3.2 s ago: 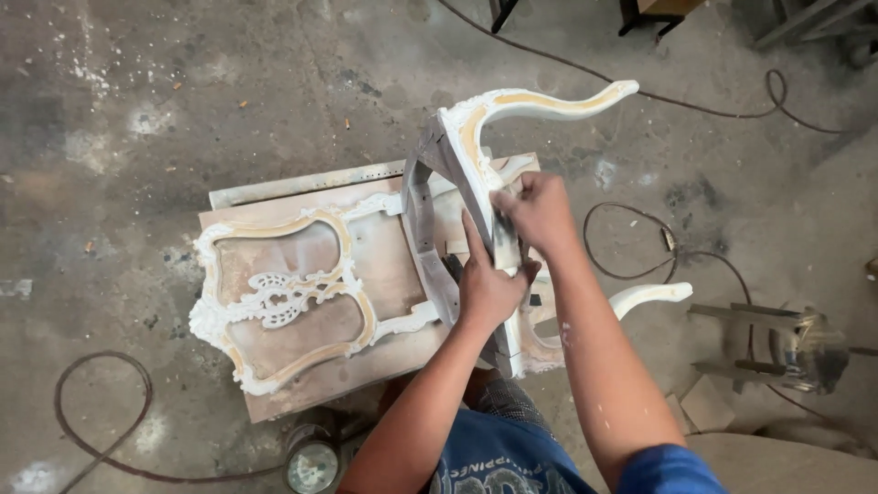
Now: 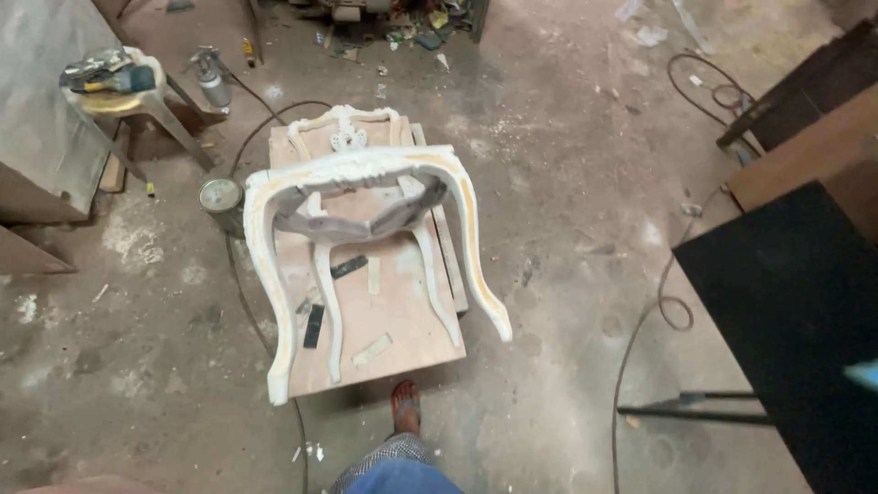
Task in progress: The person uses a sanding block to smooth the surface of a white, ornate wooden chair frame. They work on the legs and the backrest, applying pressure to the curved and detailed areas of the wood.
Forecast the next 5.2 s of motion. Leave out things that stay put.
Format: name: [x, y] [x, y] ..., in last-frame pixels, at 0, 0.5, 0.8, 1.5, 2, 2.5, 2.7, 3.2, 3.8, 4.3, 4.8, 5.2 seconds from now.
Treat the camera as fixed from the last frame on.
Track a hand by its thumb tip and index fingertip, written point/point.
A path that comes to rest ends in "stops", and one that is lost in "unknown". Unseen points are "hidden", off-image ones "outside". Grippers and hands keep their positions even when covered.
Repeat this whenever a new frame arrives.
small dark sanding block: hidden hidden [480, 174] [414, 158] [414, 156] [411, 143] [412, 145] [399, 148] [395, 143] [398, 147] [397, 145] [405, 143]

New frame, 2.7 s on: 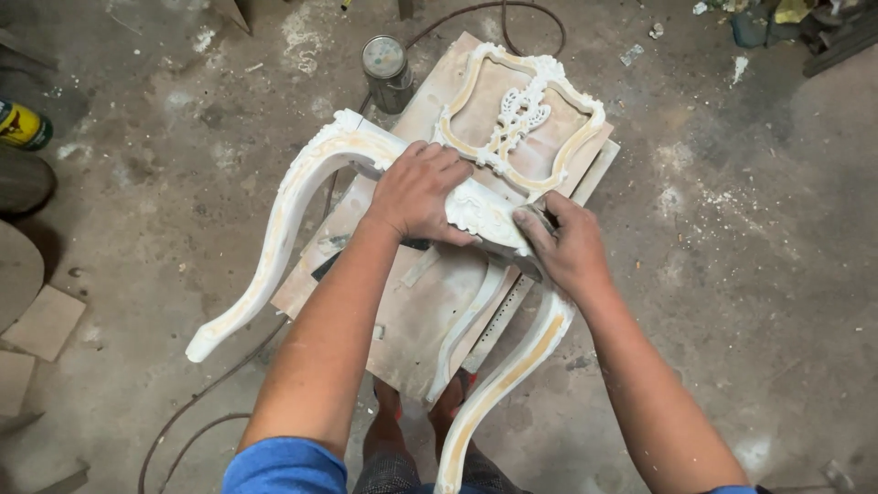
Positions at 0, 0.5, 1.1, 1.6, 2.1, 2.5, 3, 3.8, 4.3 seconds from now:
small dark sanding block: [540, 218] [522, 208] [524, 198] [523, 207] [521, 206] [536, 209] [550, 230] [530, 221] [550, 213]
right hand: [512, 215]/[535, 223] [497, 207]/[524, 215] [493, 206]/[522, 200] [496, 210]/[521, 210] [494, 212]/[519, 213] [511, 218]/[536, 217] [529, 236]/[547, 229] [508, 229]/[532, 227] [522, 232]/[546, 224]

